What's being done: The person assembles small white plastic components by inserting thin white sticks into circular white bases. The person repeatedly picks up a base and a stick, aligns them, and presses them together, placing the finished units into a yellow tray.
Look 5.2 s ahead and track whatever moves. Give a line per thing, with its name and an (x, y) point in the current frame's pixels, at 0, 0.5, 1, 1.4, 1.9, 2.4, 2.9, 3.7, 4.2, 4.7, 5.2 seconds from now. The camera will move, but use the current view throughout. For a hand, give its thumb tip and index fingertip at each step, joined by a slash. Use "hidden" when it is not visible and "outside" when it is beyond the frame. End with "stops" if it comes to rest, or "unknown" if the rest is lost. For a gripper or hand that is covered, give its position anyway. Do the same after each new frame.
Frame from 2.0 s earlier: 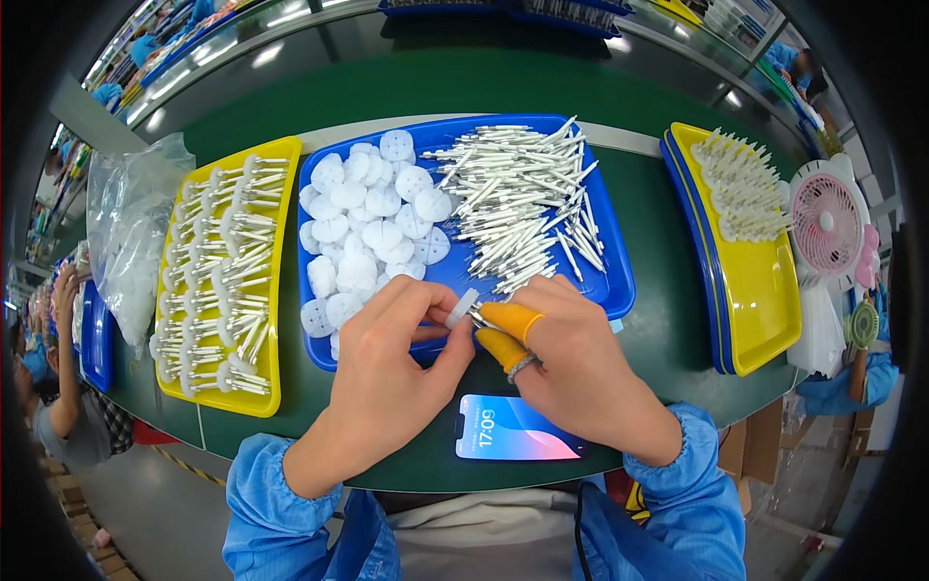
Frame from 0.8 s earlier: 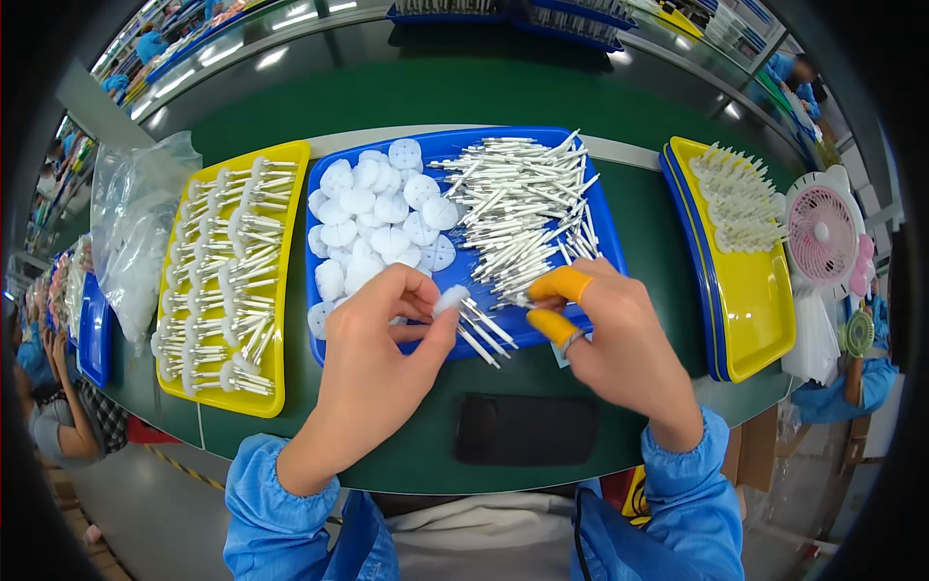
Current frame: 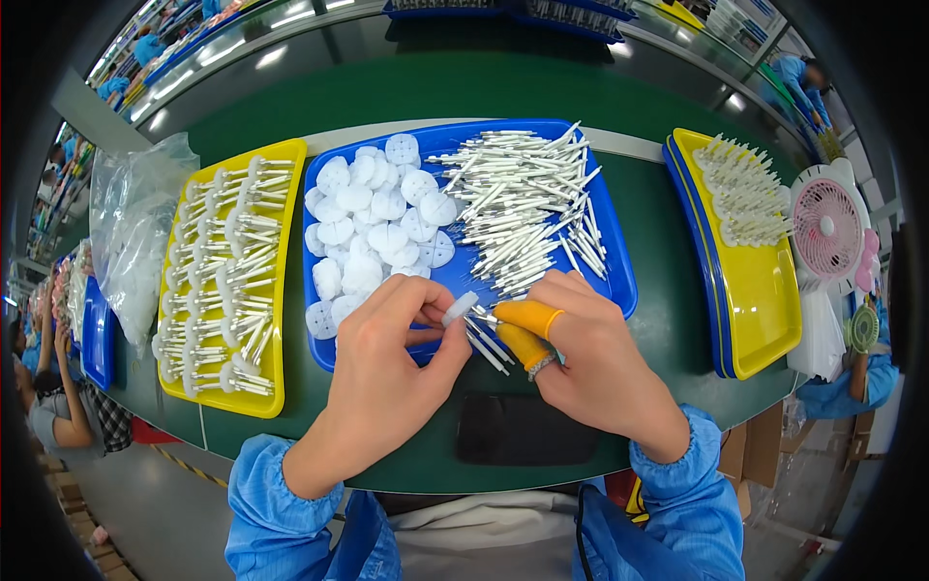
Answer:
round white plastic base: (460, 308) (465, 312) (469, 315) (224, 295) hidden hidden hidden hidden hidden hidden hidden
round white plastic base: hidden hidden hidden hidden hidden hidden (471, 307) (463, 309) (475, 320) (472, 328) (440, 293)
thin white stick: hidden hidden hidden hidden hidden (524, 297) (511, 313) (493, 335) (494, 326) (487, 336) (475, 321)
left hand: (459, 324)/(447, 311) (463, 330)/(454, 314) (461, 335)/(457, 314) (234, 323)/(221, 317) (287, 329)/(271, 314) (399, 312)/(408, 282) (458, 328)/(466, 304) (463, 318)/(468, 293) (469, 337)/(460, 320) (469, 347)/(468, 325) (433, 306)/(431, 290)
right hand: (537, 360)/(505, 320) (517, 366)/(496, 336) (511, 354)/(485, 319) (525, 313)/(523, 288) (561, 305)/(548, 290) (551, 311)/(540, 297) (539, 343)/(513, 300) (531, 374)/(503, 330) (530, 373)/(511, 332) (519, 387)/(504, 347) (562, 307)/(539, 287)

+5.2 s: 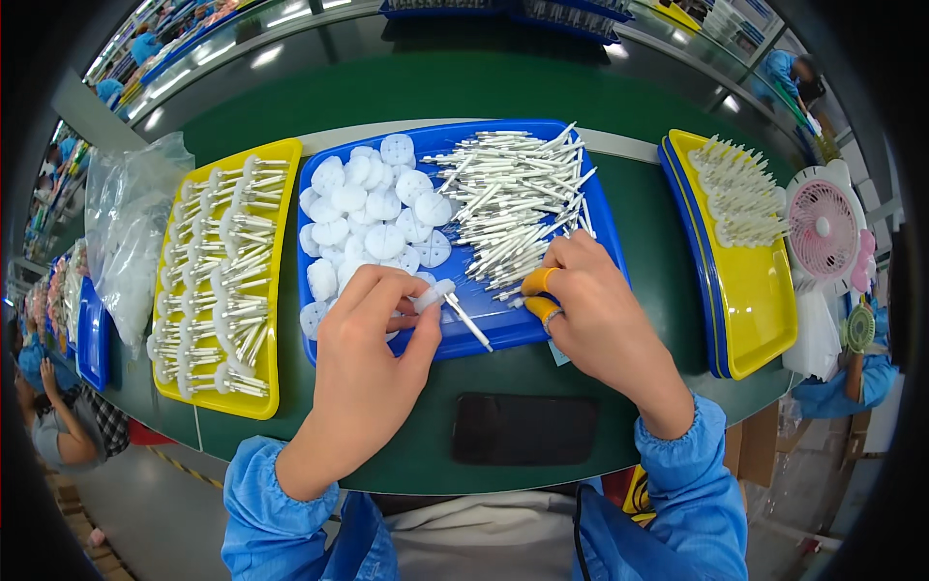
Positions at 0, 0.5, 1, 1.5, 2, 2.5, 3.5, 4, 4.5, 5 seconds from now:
round white plastic base: (434, 295) (460, 315) (462, 315) (462, 329) (437, 301) (455, 316) (457, 320) (440, 303) (443, 300) (454, 309)
thin white stick: (469, 322) (490, 363) hidden hidden hidden hidden hidden hidden hidden hidden
thin white stick: (520, 301) (479, 325) (482, 320) (473, 333) (471, 333) (495, 363) hidden hidden hidden hidden
thin white stick: hidden hidden hidden hidden (511, 296) (482, 326) (473, 326) (477, 332) (483, 328) hidden
thin white stick: hidden hidden hidden hidden hidden hidden hidden hidden (532, 290) (479, 319)
left hand: (426, 308)/(424, 292) (456, 330)/(459, 307) (458, 331)/(452, 315) (461, 350)/(456, 326) (434, 313)/(428, 301) (453, 327)/(447, 315) (449, 337)/(448, 316) (441, 321)/(436, 299) (440, 315)/(433, 297) (446, 327)/(447, 307)
right hand: (556, 307)/(533, 288) (529, 363)/(489, 326) (518, 368)/(494, 324) (503, 381)/(490, 355) (544, 303)/(526, 285) (524, 360)/(488, 322) (511, 376)/(497, 348) (552, 317)/(526, 290) (562, 315)/(541, 286) (529, 351)/(489, 315)

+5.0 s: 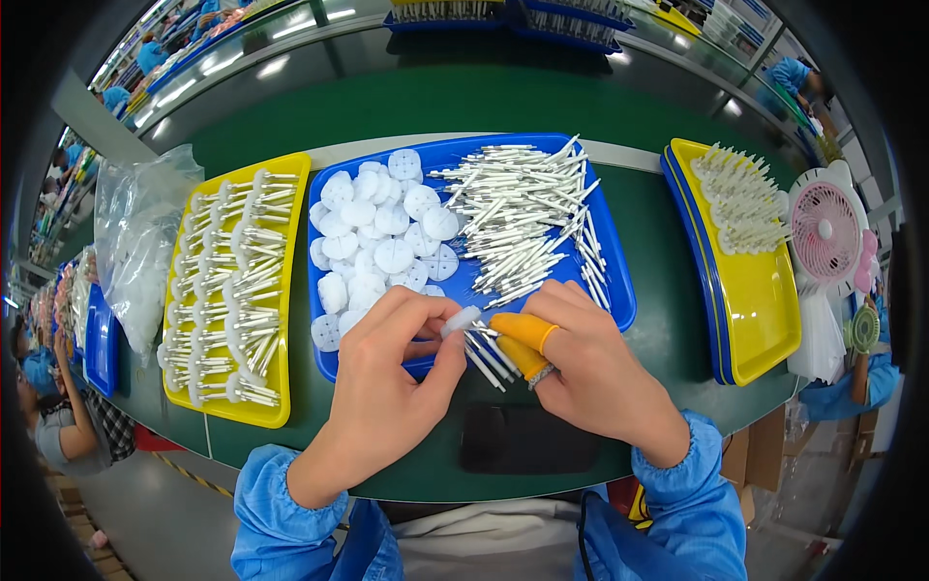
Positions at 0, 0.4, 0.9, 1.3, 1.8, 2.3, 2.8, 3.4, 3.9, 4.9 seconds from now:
round white plastic base: (462, 321) (464, 323) (465, 330) (239, 175) (254, 183) hidden hidden hidden hidden hidden
round white plastic base: hidden hidden hidden hidden hidden hidden (410, 247) (468, 320) (462, 319) (471, 334)
thin white stick: hidden hidden hidden hidden hidden hidden (514, 308) (492, 339) (491, 339) (482, 339)
left hand: (454, 338)/(456, 319) (464, 342)/(454, 324) (468, 353)/(461, 329) (246, 179)/(237, 180) (244, 173)/(238, 182) (405, 295)/(416, 261) (405, 266)/(408, 249) (463, 332)/(464, 312) (461, 332)/(459, 312) (465, 354)/(464, 332)
right hand: (536, 361)/(496, 326) (516, 375)/(491, 338) (512, 375)/(495, 350) (514, 337)/(512, 303) (524, 330)/(522, 303) (555, 309)/(537, 290) (543, 321)/(527, 300) (536, 379)/(508, 341) (534, 381)/(512, 348) (511, 382)/(503, 364)

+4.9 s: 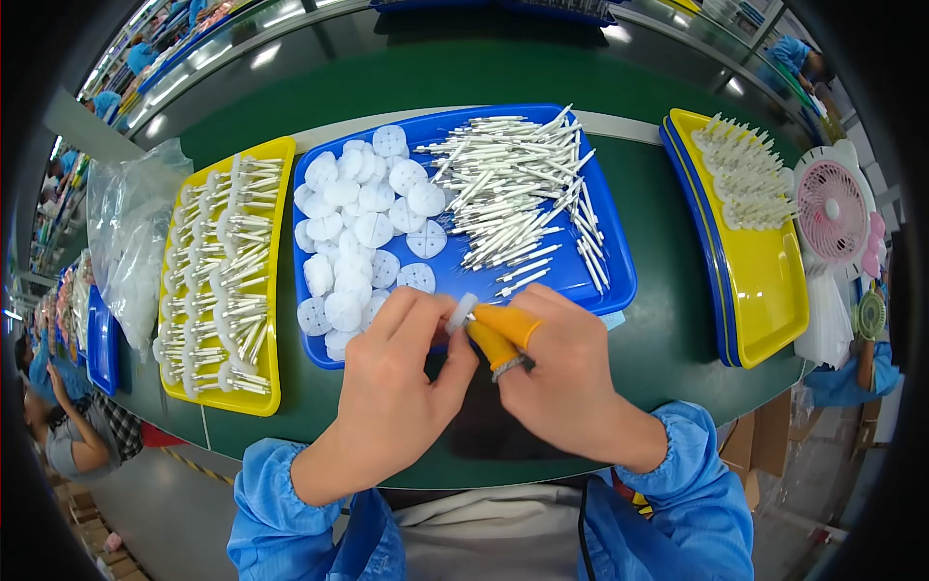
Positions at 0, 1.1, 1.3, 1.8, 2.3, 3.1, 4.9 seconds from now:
round white plastic base: (462, 314) (452, 302) (457, 306) (461, 315) (430, 290) (451, 303) (449, 299)
thin white stick: hidden (485, 305) (478, 310) (473, 319) (469, 321) hidden hidden
thin white stick: hidden hidden hidden hidden (515, 274) (479, 305) hidden
left hand: (456, 335)/(453, 312) (454, 317)/(444, 302) (455, 319)/(447, 304) (460, 335)/(454, 312) (433, 304)/(424, 290) (449, 319)/(441, 303) (449, 314)/(444, 298)
right hand: (505, 363)/(496, 345) (535, 349)/(499, 307) (521, 356)/(491, 317) (505, 365)/(486, 338) (555, 286)/(536, 271) (524, 341)/(487, 305) (534, 344)/(496, 302)

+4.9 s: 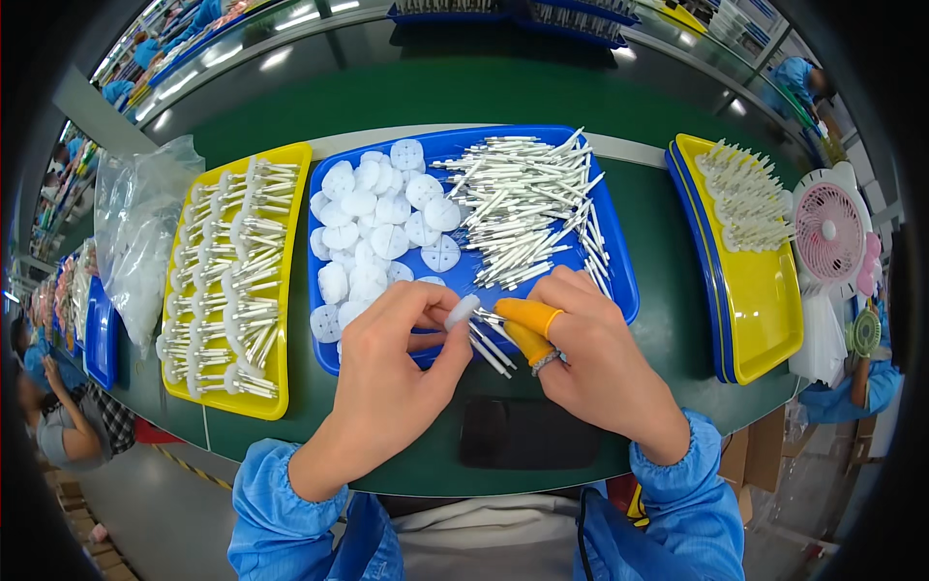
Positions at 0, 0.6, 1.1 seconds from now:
round white plastic base: (462, 312) (468, 321) (423, 284)
left hand: (461, 326)/(457, 311) (456, 338)/(457, 322) (420, 297)/(415, 281)
right hand: (541, 358)/(506, 316) (521, 374)/(507, 352) (588, 278)/(601, 273)

